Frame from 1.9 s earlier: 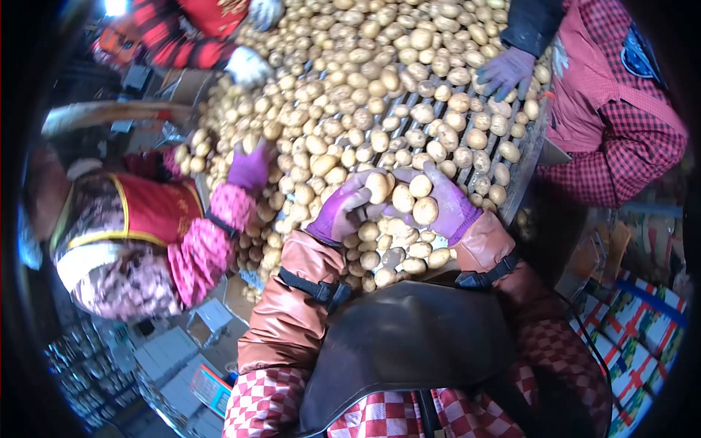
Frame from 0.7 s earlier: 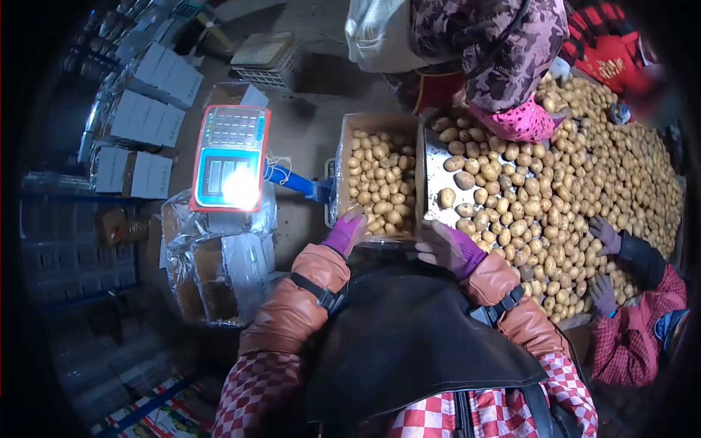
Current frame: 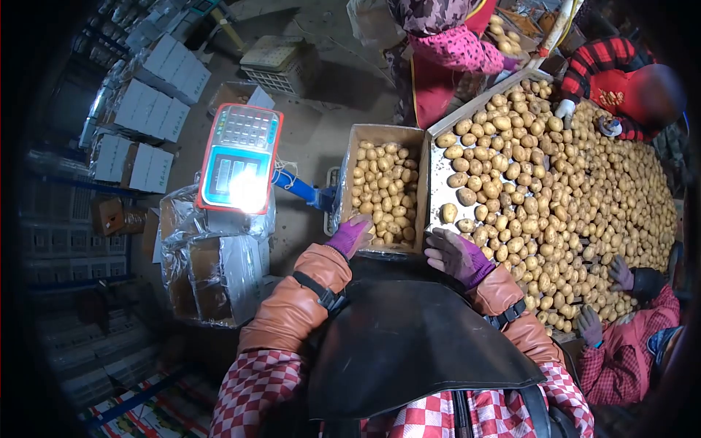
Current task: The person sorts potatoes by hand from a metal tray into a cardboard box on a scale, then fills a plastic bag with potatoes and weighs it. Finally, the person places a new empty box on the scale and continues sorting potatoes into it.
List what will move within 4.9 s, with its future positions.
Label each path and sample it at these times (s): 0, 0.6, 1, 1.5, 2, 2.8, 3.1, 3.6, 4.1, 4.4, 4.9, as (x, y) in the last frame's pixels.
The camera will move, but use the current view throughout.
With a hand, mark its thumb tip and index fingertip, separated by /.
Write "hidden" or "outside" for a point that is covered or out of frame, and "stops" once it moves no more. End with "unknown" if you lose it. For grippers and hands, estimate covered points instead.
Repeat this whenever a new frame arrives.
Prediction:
large yellow potato: (448, 212) (463, 213) (521, 204) hidden hidden hidden hidden hidden hidden hidden hidden
yellow potato: hidden hidden hidden (496, 186) (505, 206) (478, 168) (477, 169) (448, 213) stops
left hand: (365, 220)/(370, 216) (454, 207)/(459, 191) (519, 212)/(518, 193) (496, 187)/(498, 181) (505, 193)/(515, 199) (480, 186)/(477, 176) (480, 190)/(476, 178) (419, 196)/(405, 180) (365, 243)/(358, 230) (342, 243)/(338, 234) (329, 236)/(323, 240)
right hand: (450, 233)/(433, 231) (567, 274)/(560, 268) (567, 288)/(560, 280) (578, 271)/(570, 262) (562, 247)/(551, 240) (559, 253)/(552, 245) (568, 264)/(563, 257) (527, 250)/(530, 236) (530, 250)/(530, 232) (533, 248)/(532, 232) (539, 256)/(544, 243)

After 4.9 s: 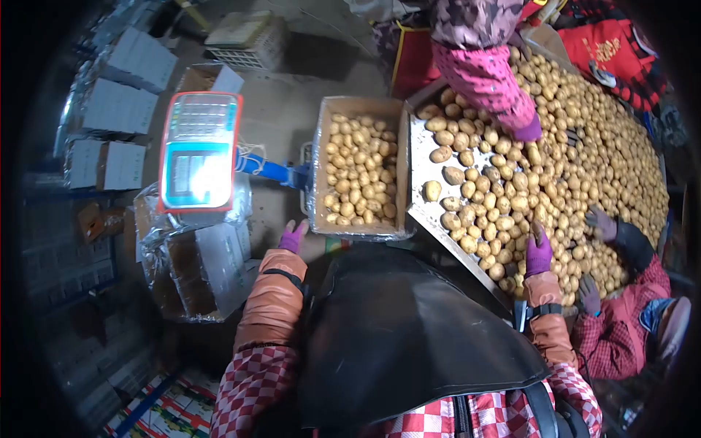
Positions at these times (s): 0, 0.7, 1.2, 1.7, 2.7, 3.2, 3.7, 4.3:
clear plastic liner bag: (356, 234) (359, 244) (337, 223) (361, 175) (370, 155) (367, 166) (350, 169) (350, 169)
left hand: (304, 221)/(299, 224) (329, 220)/(328, 213) (298, 204)/(296, 191) (337, 243)/(341, 241) (349, 184)/(349, 179) (343, 200)/(331, 184) (310, 354)/(305, 340) (276, 340)/(274, 338)
right hand: (529, 236)/(535, 222) (399, 230)/(410, 229) (381, 234)/(385, 226) (369, 227)/(370, 223) (496, 276)/(503, 266) (500, 285)/(518, 271) (497, 279)/(510, 264) (498, 283)/(513, 267)

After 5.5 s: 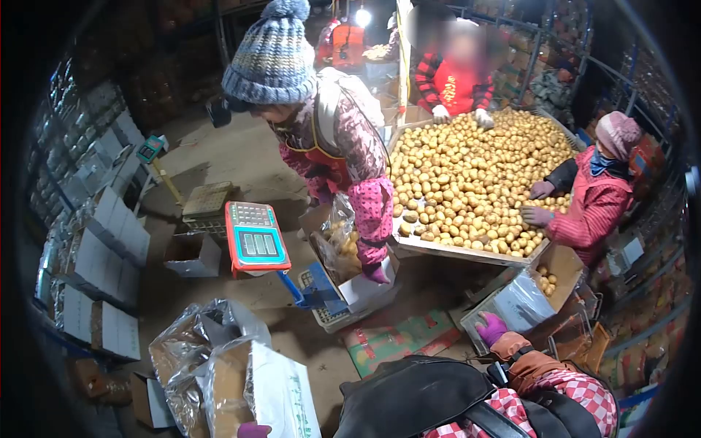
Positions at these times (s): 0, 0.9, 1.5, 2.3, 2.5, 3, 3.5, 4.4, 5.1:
empty plastic-lined cardboard box: (261, 394) (450, 181) (453, 192) (449, 194) (445, 187) (347, 180) (350, 285) (351, 260) (358, 260)
left hand: (269, 426)/(263, 420) (487, 216)/(474, 211) (421, 192)/(435, 198) (438, 167)/(429, 166) (437, 158)/(431, 161) (362, 192)/(354, 194) (350, 291)/(335, 293) (338, 265)/(328, 266) (355, 264)/(343, 264)
right hand: (476, 326)/(480, 313) (518, 266)/(521, 255) (476, 254)/(481, 241) (517, 229)/(516, 220) (544, 198)/(543, 185) (571, 159)/(573, 150) (564, 190)/(572, 181) (472, 203)/(467, 197) (477, 234)/(473, 226)

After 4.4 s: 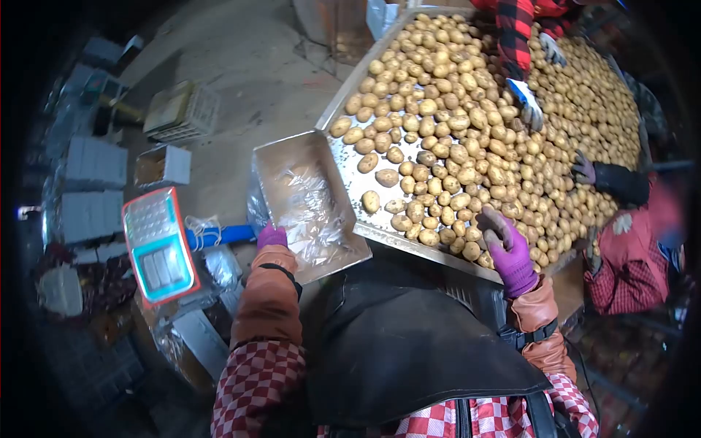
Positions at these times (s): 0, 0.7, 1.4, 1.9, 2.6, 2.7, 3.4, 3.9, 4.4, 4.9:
empty plastic-lined cardboard box: (307, 206) (319, 203) (312, 172) stops
left hand: (282, 227)/(272, 222) (308, 218)/(295, 212) (410, 191)/(410, 180) (411, 204)/(411, 182) (413, 179)/(410, 161) (430, 193)/(432, 175) (454, 150)/(460, 136) (428, 199)/(433, 177) (433, 157)/(438, 136) (427, 144)/(421, 125)
right hand: (487, 236)/(485, 212) (473, 268)/(476, 247) (496, 250)/(495, 235) (501, 220)/(500, 206) (480, 188)/(483, 172) (486, 197)/(496, 178) (521, 185)/(531, 168) (468, 214)/(462, 192) (490, 208)/(474, 205) (491, 184)/(474, 178)

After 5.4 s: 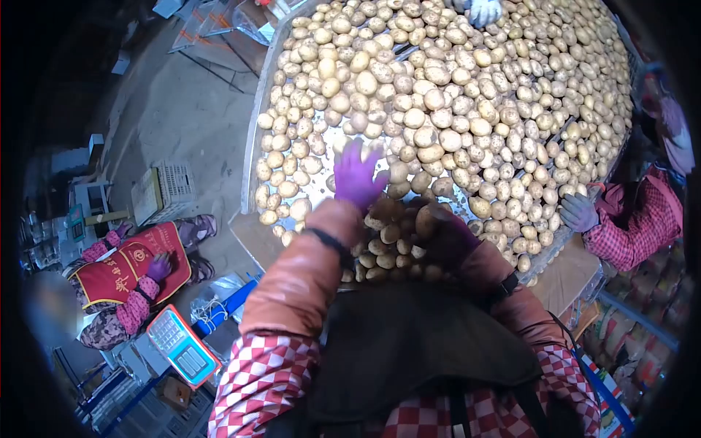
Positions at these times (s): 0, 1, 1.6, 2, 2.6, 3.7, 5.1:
left hand: (380, 171)/(376, 148) (351, 223)/(345, 199) (391, 272)/(404, 254) (409, 251)/(418, 240) (412, 241)/(406, 228) (399, 252)/(402, 217) (449, 240)/(460, 242)
right hand: (434, 204)/(408, 203) (564, 290)/(556, 276) (468, 283)/(477, 260) (454, 245)/(468, 217) (447, 255)/(438, 236) (480, 254)/(467, 243) (466, 252)/(450, 243)

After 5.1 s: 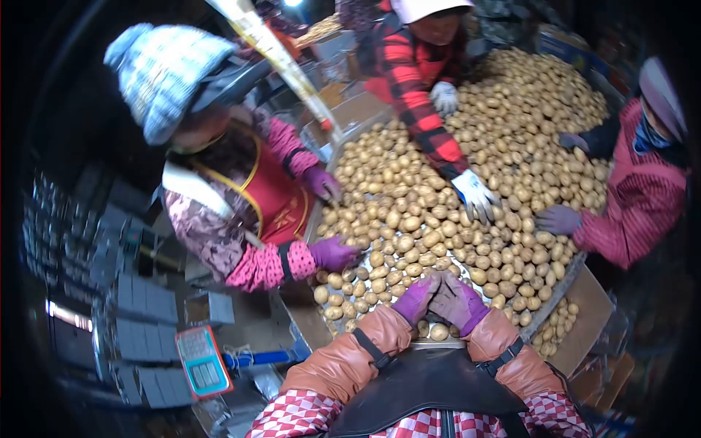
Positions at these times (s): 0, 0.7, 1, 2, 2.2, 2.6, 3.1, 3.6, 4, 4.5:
left hand: (436, 272)/(449, 281) (391, 283)/(392, 291) (418, 284)/(417, 288) (387, 285)/(385, 280) (388, 291)/(386, 288) (392, 295)/(389, 292) (401, 290)/(398, 287) stops
right hand: (447, 277)/(436, 274) (406, 289)/(386, 288) (407, 318)/(398, 304) outside (565, 436)/outside (577, 421)/outside unknown

